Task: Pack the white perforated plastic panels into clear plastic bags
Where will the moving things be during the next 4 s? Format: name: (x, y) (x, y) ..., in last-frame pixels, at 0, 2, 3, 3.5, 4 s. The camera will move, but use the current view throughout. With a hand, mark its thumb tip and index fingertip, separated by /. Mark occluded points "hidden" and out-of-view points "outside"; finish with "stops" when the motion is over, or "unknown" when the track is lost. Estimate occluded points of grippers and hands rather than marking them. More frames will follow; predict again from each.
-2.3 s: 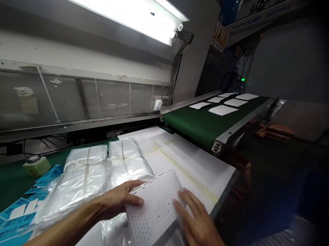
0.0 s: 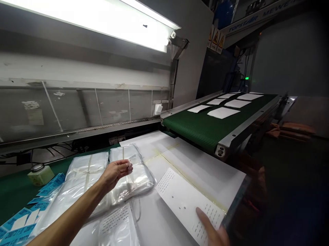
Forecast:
white perforated plastic panel: hidden (171, 217) (169, 216) (170, 202) (170, 210)
clear plastic bag: (131, 176) (170, 192) (170, 188) (170, 197) (170, 207)
left hand: (132, 165)/(131, 163) (164, 189)/(165, 180) (166, 219)/(167, 210) (169, 209)/(172, 197) (164, 193)/(167, 191)

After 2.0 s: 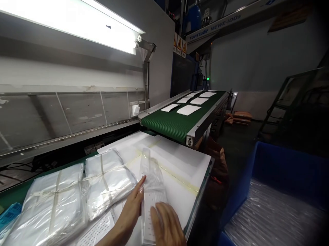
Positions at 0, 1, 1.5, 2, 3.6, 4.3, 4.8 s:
white perforated plastic panel: (153, 210) (150, 210) (149, 196) (151, 204) outside (91, 235) (91, 235)
white perforated plastic panel: (189, 109) (189, 109) (189, 109) (189, 109) (189, 109) (189, 109) (181, 112)
clear plastic bag: (152, 188) (150, 183) (149, 191) (151, 202) outside (91, 235) (91, 235)
left hand: (143, 186)/(145, 177) (144, 213)/(146, 205) (146, 204)/(150, 191) (141, 190)/(146, 187) outside unknown
right hand: (157, 223)/(150, 209) (152, 216)/(154, 202) unknown

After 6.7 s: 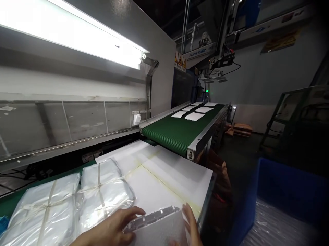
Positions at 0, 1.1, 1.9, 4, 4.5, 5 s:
white perforated plastic panel: (157, 231) outside outside hidden hidden (166, 206)
white perforated plastic panel: (152, 216) (148, 229) (155, 243) hidden hidden hidden
left hand: (133, 238)/(143, 213) outside/(148, 239) outside (126, 202)/(122, 198) (121, 192)/(121, 198) (124, 185)/(122, 194)
right hand: (175, 236)/(186, 205) outside/(176, 220) outside/(173, 236) unknown

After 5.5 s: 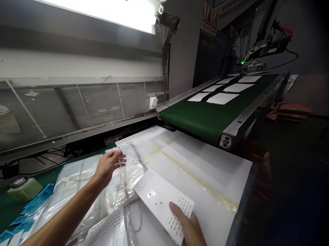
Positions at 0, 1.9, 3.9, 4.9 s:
white perforated plastic panel: (163, 204) (189, 222) (174, 213) outside
clear plastic bag: (129, 174) (185, 196) (174, 208) outside
left hand: (121, 150)/(122, 153) (172, 189)/(175, 184) (173, 210)/(175, 196) (106, 241)/(120, 217)

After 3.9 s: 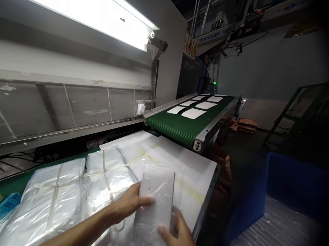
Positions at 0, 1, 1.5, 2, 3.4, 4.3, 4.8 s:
white perforated plastic panel: (155, 204) (103, 239) outside hidden hidden hidden hidden
white perforated plastic panel: (194, 113) (194, 113) (194, 113) (194, 113) (154, 191) (160, 226) (175, 200)
white perforated plastic panel: (176, 110) (176, 110) (176, 110) (176, 110) (127, 197) (159, 208) hidden
clear plastic bag: (155, 200) (103, 237) outside hidden hidden hidden hidden
left hand: (154, 200)/(157, 190) (97, 228)/(108, 210) outside (135, 147)/(134, 140) (136, 161)/(144, 176) (148, 229)/(154, 211) (131, 188)/(129, 186)

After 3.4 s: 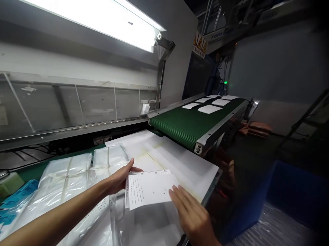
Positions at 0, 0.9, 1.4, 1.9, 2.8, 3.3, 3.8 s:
white perforated plastic panel: (153, 189) (156, 220) (173, 198) (175, 199) (178, 199) (163, 208) (159, 197)
white perforated plastic panel: (127, 191) (156, 204) hidden hidden hidden (156, 202) hidden
clear plastic bag: hidden hidden (123, 178) (132, 178) (151, 178) (170, 181) (159, 179)
left hand: (137, 160)/(144, 173) (144, 221)/(151, 206) (132, 184)/(130, 182) unknown
right hand: (183, 202)/(169, 190) (171, 223)/(172, 202) (175, 211)/(181, 196) unknown

